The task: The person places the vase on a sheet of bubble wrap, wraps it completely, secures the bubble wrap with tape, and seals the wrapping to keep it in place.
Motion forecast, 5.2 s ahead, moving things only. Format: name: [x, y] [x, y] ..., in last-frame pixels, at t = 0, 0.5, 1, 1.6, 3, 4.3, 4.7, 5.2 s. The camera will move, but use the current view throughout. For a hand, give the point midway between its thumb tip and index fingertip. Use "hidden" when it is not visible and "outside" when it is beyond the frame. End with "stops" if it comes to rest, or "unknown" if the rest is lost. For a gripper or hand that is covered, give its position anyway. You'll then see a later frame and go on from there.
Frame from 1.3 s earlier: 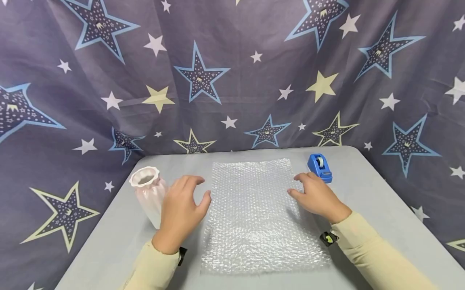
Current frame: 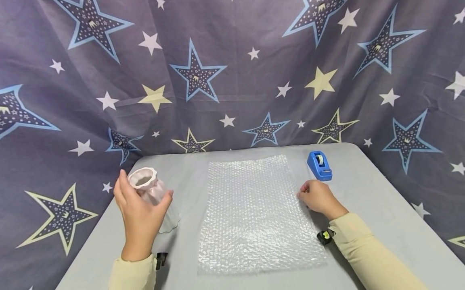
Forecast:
pale pink ribbed vase: [155, 199] [155, 199] [155, 199] [155, 198] [221, 169] [258, 211] [266, 221] [267, 228]
clear bubble wrap sheet: [255, 211] [254, 207] [255, 203] stops
left hand: [143, 180] [146, 184] [149, 193] [151, 193] [214, 169] [257, 211] [266, 220] [267, 228]

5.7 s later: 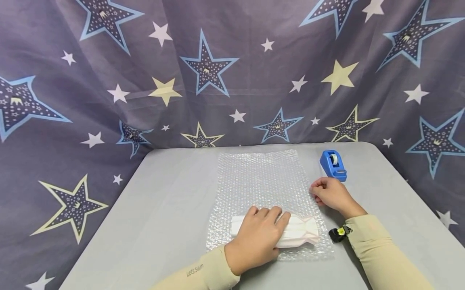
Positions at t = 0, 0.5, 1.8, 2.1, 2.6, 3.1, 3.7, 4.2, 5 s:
left hand: [275, 229] [271, 236] [262, 228] [262, 227] [263, 225] [263, 222] [260, 221] [260, 229] [257, 222]
right hand: [304, 188] [305, 188] [276, 220] [274, 229] [276, 230] [274, 225] [273, 223] stops

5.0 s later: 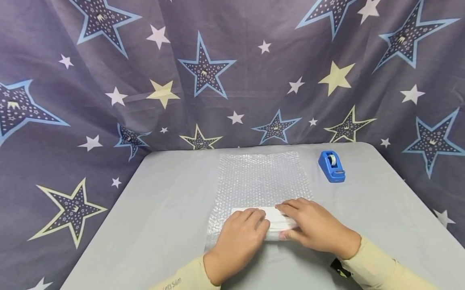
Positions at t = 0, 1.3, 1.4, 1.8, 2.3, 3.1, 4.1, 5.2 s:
pale pink ribbed vase: [273, 222] [272, 217] [272, 217] [271, 216] [271, 214] [270, 213] [270, 211] [270, 209]
left hand: [256, 224] [255, 220] [255, 220] [256, 216] [257, 213] [257, 211] [256, 208] [252, 211]
right hand: [272, 221] [271, 211] [272, 210] [273, 213] [276, 222] [273, 223] [275, 223] [276, 217]

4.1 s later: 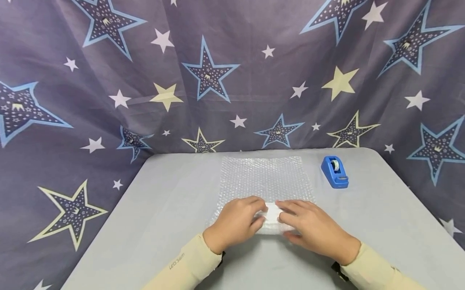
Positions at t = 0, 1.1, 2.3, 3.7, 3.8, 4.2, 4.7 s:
left hand: [258, 213] [254, 216] [255, 216] [252, 223] [253, 225] [253, 225] [254, 221]

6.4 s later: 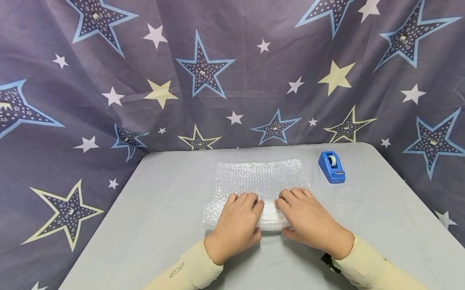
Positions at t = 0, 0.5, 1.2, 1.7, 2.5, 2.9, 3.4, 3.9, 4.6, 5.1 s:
left hand: [251, 213] [252, 211] [248, 215] [247, 214] [247, 212] [247, 208] [246, 205] [246, 206] [244, 214] [244, 217]

